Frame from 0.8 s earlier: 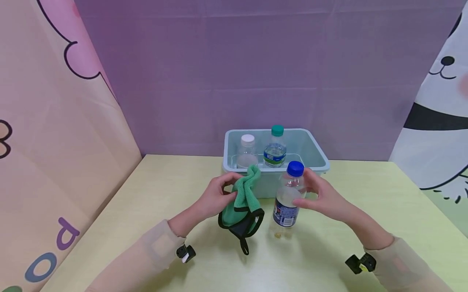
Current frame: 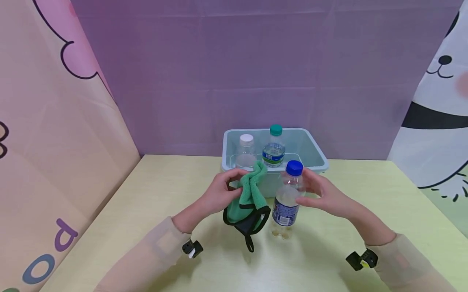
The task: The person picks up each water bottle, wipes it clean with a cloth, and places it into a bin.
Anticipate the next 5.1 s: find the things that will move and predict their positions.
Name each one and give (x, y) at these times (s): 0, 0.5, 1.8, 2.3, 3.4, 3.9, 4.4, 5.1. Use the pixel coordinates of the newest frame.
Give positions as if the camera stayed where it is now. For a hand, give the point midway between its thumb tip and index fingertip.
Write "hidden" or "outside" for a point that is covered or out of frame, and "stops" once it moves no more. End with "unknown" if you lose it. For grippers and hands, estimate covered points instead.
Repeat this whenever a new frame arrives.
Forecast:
green cloth with black trim: (249, 202) (264, 198) (268, 203) (267, 202) (267, 205) (267, 196) (261, 224) (266, 203)
left hand: (242, 181) (259, 176) (261, 182) (262, 180) (260, 184) (263, 176) (258, 203) (261, 183)

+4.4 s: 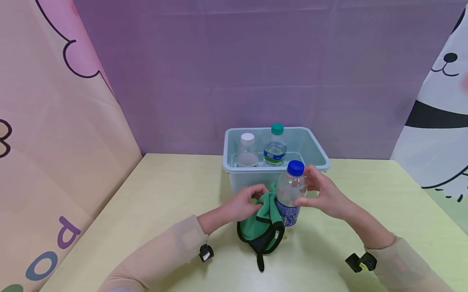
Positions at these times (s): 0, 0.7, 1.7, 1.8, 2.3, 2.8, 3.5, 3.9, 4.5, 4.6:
green cloth with black trim: (262, 223) (267, 202) (260, 226) (260, 226) (268, 205) (266, 197) (252, 201) (249, 201) (244, 205) (244, 205)
left hand: (259, 202) (261, 182) (260, 204) (260, 205) (262, 184) (258, 179) (246, 182) (243, 183) (237, 186) (237, 186)

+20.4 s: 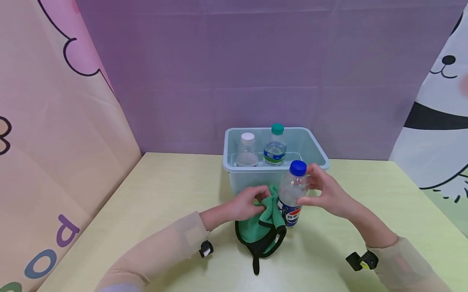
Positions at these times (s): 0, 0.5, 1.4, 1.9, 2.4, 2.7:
green cloth with black trim: (262, 224) (271, 202) (268, 212) (261, 226) (272, 197) (276, 192)
blue-capped Pepsi bottle: (292, 200) (296, 201) (292, 200) (292, 201) (296, 199) (299, 195)
left hand: (260, 204) (263, 181) (262, 191) (261, 203) (265, 174) (270, 170)

